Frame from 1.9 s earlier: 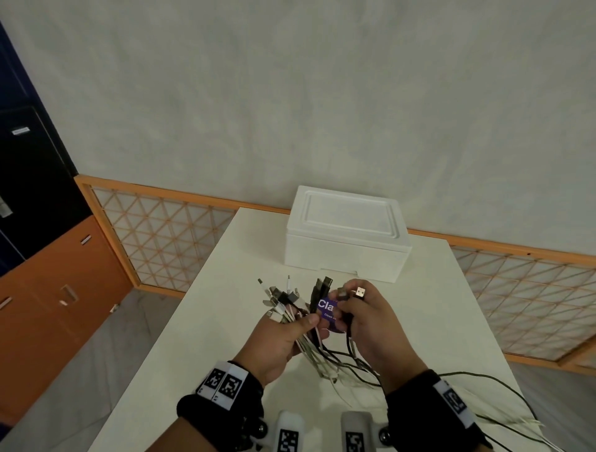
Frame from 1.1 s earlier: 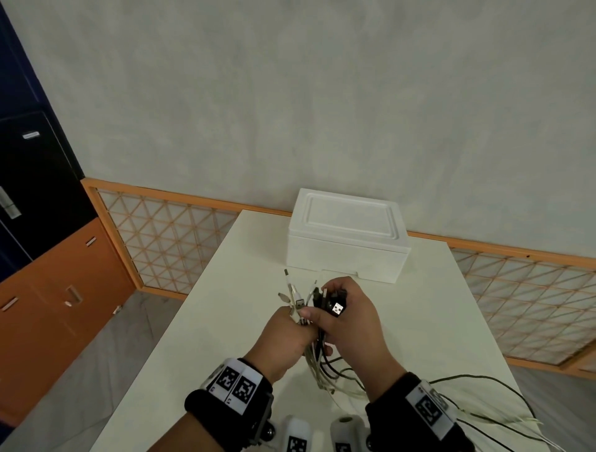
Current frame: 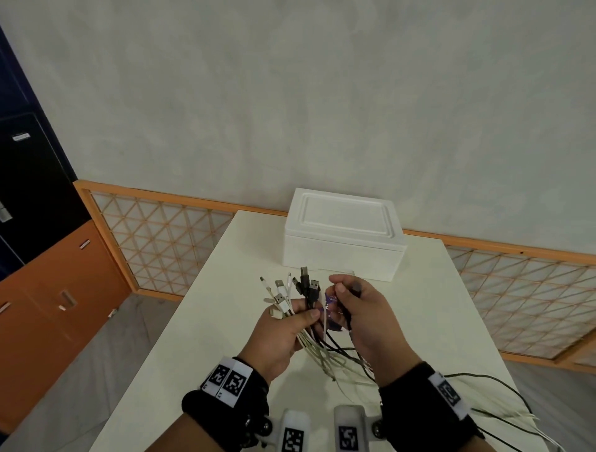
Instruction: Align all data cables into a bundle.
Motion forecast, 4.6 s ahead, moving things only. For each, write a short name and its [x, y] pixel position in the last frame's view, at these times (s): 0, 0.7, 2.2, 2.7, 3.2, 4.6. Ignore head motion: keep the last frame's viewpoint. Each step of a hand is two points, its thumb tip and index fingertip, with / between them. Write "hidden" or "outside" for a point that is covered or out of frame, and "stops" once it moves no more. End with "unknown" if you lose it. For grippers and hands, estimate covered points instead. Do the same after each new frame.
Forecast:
bundle of black and white data cables: [324, 351] [325, 357] [339, 357] [334, 358] [337, 356] [332, 365]
left hand: [320, 314]/[326, 311] [328, 307]/[344, 312] [334, 314]/[340, 313] [340, 326]/[342, 337] [341, 310]/[331, 332] [337, 326]/[345, 310]
right hand: [337, 285]/[329, 280] [301, 297]/[307, 286] [323, 291]/[331, 278] [310, 299]/[316, 286] [311, 293]/[321, 298] [286, 306]/[297, 295]

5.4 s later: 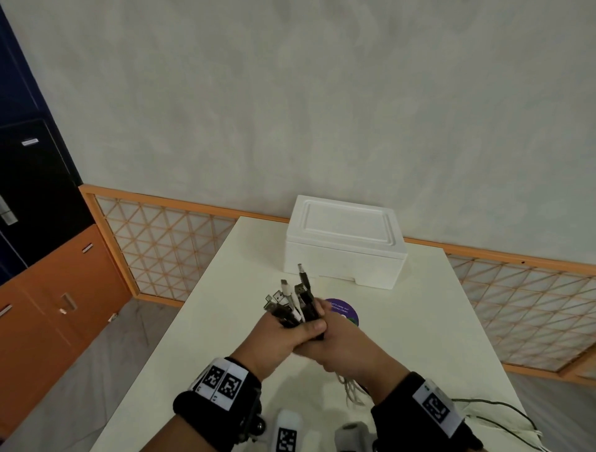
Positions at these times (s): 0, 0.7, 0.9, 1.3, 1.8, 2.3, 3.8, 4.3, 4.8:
bundle of black and white data cables: [296, 311] [296, 321] [299, 326] [323, 307] [316, 314] [318, 310] [298, 322] [302, 328] [327, 385]
left hand: [327, 324]/[323, 305] [297, 290]/[314, 297] [305, 297]/[319, 286] [313, 335]/[295, 287] [299, 293]/[311, 284] [304, 318]/[303, 314] [281, 289]/[299, 308] [295, 293]/[289, 318] [308, 301]/[288, 323]
right hand: [290, 345]/[285, 330] [303, 327]/[301, 326] [301, 316]/[294, 313] [308, 327]/[314, 301] [300, 324]/[310, 313] [300, 318]/[310, 313] [298, 328]/[300, 329] [292, 332]/[300, 335] [288, 347]/[277, 343]

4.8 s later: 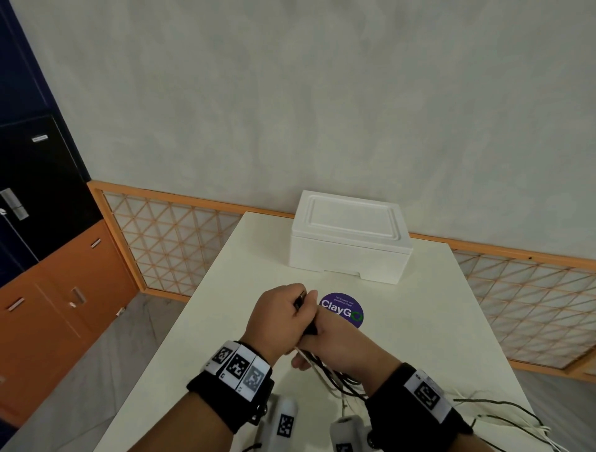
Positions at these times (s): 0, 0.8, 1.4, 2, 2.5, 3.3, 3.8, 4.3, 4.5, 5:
bundle of black and white data cables: [333, 375] [313, 311] [307, 313] [340, 375] [306, 321] [339, 381] [344, 357] [355, 355] [369, 354] [324, 298]
left hand: [315, 292]/[295, 314] [277, 290]/[292, 318] [289, 297]/[294, 296] [316, 309]/[314, 271] [305, 308]/[314, 303] [304, 301]/[309, 314] [327, 386]/[334, 373] [326, 353]/[335, 352] [288, 315]/[295, 315] [299, 304]/[296, 310]
right hand: [295, 338]/[284, 333] [302, 323]/[302, 331] [300, 326]/[298, 335] [302, 332]/[296, 337] [290, 345]/[285, 334] [303, 346]/[291, 337] [307, 320]/[302, 304] [320, 317]/[311, 300] [338, 313]/[331, 295] [309, 312]/[307, 291]

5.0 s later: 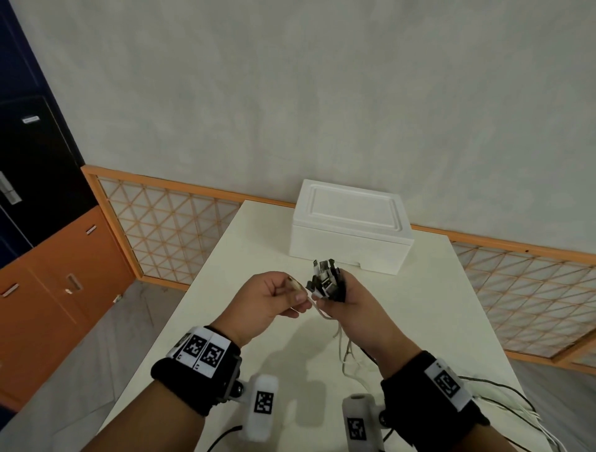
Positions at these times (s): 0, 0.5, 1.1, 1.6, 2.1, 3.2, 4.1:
bundle of black and white data cables: [330, 287] [325, 289] [311, 296] [308, 297] [317, 308] [299, 289] [300, 295]
left hand: [304, 293]/[301, 299] [313, 301]/[303, 299] [341, 312]/[344, 281] [305, 266]/[311, 286] [206, 233]/[212, 253] [297, 251]/[313, 256] [299, 246]/[324, 274]
right hand: [314, 301]/[312, 279] [316, 303]/[311, 284] [312, 317]/[299, 290] [301, 310]/[336, 249] [414, 338]/[412, 332] [296, 296]/[301, 296] [282, 310]/[291, 306]

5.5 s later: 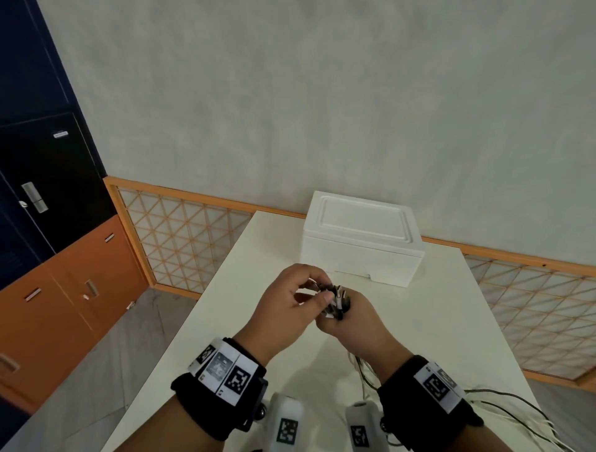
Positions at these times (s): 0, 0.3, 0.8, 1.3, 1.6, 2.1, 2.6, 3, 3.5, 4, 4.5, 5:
bundle of black and white data cables: [335, 304] [320, 297] [332, 307] [341, 361] [313, 298] [282, 272] [310, 308] [331, 329] [336, 335] [341, 338] [330, 349] [307, 312]
left hand: [330, 295]/[331, 283] [338, 286]/[338, 292] [343, 367]/[362, 295] [338, 301]/[331, 301] [318, 291]/[328, 281] [308, 261]/[303, 299] [293, 247]/[293, 279] [292, 255]/[285, 289] [244, 253]/[239, 280] [220, 259]/[217, 283] [264, 257]/[263, 283] [254, 260]/[252, 278]
right hand: [315, 316]/[326, 314] [310, 301]/[302, 304] [321, 343]/[322, 340] [299, 333]/[308, 340] [310, 310]/[312, 326] [307, 311]/[328, 339] [310, 320]/[328, 345] [342, 342]/[349, 351] [398, 369]/[409, 382] [418, 374]/[427, 381] [427, 367]/[411, 341] [321, 325]/[341, 340]

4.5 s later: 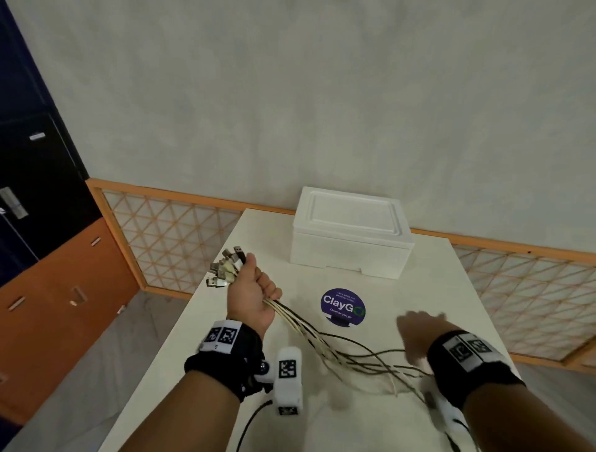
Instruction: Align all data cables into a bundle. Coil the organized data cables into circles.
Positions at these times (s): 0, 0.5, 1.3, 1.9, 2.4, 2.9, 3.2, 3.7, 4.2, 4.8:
bundle of black and white data cables: [321, 345] [297, 309] [323, 318] [327, 316] [323, 269] [312, 293] [304, 294] [297, 303] [317, 320] [332, 325]
left hand: [253, 255]/[252, 282] [243, 259]/[241, 277] [335, 342]/[335, 313] [353, 336]/[356, 339] [329, 282]/[346, 298] [353, 307]/[365, 274] [326, 301]/[337, 267] [303, 314]/[307, 272] [347, 305]/[341, 322] [354, 342]/[347, 352]
right hand: [418, 357]/[403, 333] [312, 322]/[333, 335] [324, 321]/[338, 319] [331, 310]/[343, 305] [335, 296]/[343, 296] [318, 336]/[315, 321] [311, 359]/[312, 375] [312, 360]/[324, 359] [338, 360]/[346, 349] [326, 333]/[325, 313]

